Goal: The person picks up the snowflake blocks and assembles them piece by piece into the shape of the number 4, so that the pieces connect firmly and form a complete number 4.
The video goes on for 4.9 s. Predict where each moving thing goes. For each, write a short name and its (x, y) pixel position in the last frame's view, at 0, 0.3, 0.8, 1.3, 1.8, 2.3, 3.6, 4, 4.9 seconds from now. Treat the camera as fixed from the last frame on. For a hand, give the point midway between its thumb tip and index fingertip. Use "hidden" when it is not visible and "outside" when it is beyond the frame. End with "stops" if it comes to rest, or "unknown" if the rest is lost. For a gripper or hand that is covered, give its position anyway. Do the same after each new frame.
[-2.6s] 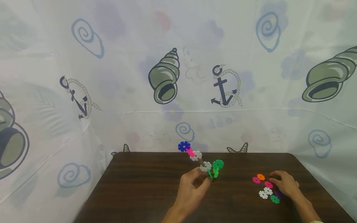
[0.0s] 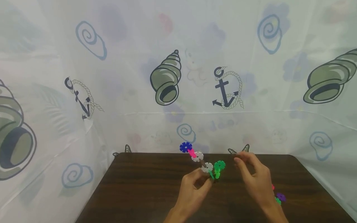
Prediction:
multicolored snowflake block assembly: (207, 167) (208, 168) (210, 170) (211, 171) (212, 173) (213, 173) (209, 169) (205, 166) (200, 172)
brown snowflake block: (233, 159) (232, 158) (228, 160) (227, 162) (222, 161) (226, 160) (223, 158) (220, 157) (214, 161)
left hand: (209, 179) (209, 180) (209, 180) (209, 179) (214, 181) (212, 179) (208, 178) (206, 172) (205, 172)
right hand: (231, 158) (230, 157) (224, 159) (223, 162) (217, 162) (222, 158) (218, 158) (215, 156) (209, 162)

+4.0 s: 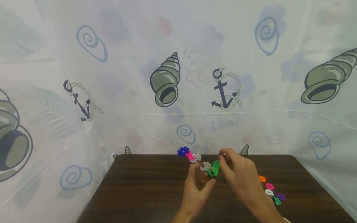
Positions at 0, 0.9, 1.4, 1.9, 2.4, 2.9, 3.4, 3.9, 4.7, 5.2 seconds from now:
multicolored snowflake block assembly: (205, 167) (200, 172) (199, 171) (198, 170) (197, 170) (196, 172) (196, 172) (198, 173) stops
brown snowflake block: (219, 157) (214, 161) (213, 161) (212, 160) (211, 160) (210, 161) (211, 162) (213, 162) (215, 163) (217, 164)
orange snowflake block: (262, 179) (262, 179) (262, 179) (262, 179) (262, 179) (259, 180) (257, 179) (249, 163) (233, 157) (225, 161)
right hand: (214, 156) (208, 162) (252, 158) (283, 183) (266, 176) (256, 178) (254, 176) (247, 159) (231, 154) (225, 157)

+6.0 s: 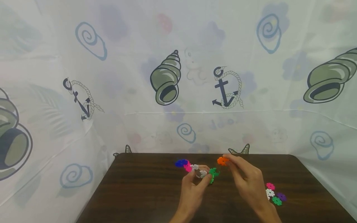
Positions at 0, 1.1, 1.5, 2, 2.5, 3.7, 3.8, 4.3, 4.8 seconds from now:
orange snowflake block: (223, 161) (223, 164) (223, 162) (219, 162) (217, 163) (215, 164) (215, 163) (214, 159) (214, 159)
right hand: (220, 159) (219, 162) (219, 160) (216, 160) (214, 161) (213, 162) (213, 162) (252, 152) (288, 169)

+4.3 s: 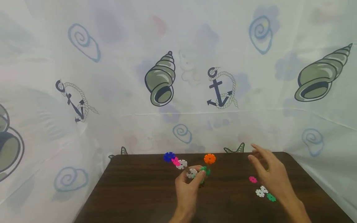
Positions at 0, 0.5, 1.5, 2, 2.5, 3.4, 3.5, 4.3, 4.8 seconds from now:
multicolored snowflake block assembly: (192, 173) (192, 174) (193, 177) (194, 177) (196, 178) (196, 178) (196, 178) (197, 179) (198, 180)
brown snowflake block: (208, 165) (207, 165) (206, 167) (205, 166) (208, 168) (210, 170) (210, 170) (212, 172) (213, 172)
orange snowflake block: (210, 159) (209, 158) (208, 161) (207, 160) (211, 162) (212, 164) (213, 164) (215, 165) (216, 167)
purple snowflake block: (275, 193) (275, 193) (271, 192) (272, 185) (263, 170) (244, 158) (242, 157) (226, 154) (220, 157)
left hand: (200, 169) (200, 169) (202, 171) (204, 171) (205, 173) (206, 173) (206, 174) stops
right hand: (246, 150) (282, 166) (269, 191) (269, 183) (261, 170) (243, 158) (241, 157) (226, 155) (218, 158)

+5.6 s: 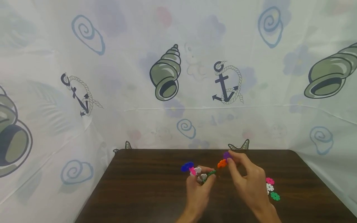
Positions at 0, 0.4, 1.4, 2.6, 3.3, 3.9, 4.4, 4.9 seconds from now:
orange snowflake block: (222, 164) (220, 166) (214, 165) stops
purple snowflake block: (227, 156) (223, 158) (215, 157) stops
pink snowflake block: (270, 181) (270, 181) (270, 181) (270, 181) (268, 181) (270, 180) (265, 172) (258, 158)
right hand: (222, 157) (219, 159) (260, 148) (279, 178) (264, 180) (263, 178) (261, 170) (254, 156)

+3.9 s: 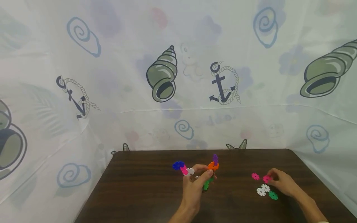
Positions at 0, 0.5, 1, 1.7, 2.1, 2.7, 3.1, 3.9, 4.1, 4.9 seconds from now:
purple snowflake block: (215, 159) (215, 159) (215, 159) (216, 160) (217, 160) (219, 162) (220, 164) (219, 163) stops
pink snowflake block: (267, 179) (262, 171) (254, 158) (248, 150) (237, 149) (226, 155) (217, 159) (218, 156) (221, 155) (220, 155)
right hand: (261, 178) (258, 169) (251, 155) (245, 148) (236, 148) (227, 152) (221, 156) (219, 155) (226, 150) (279, 169)

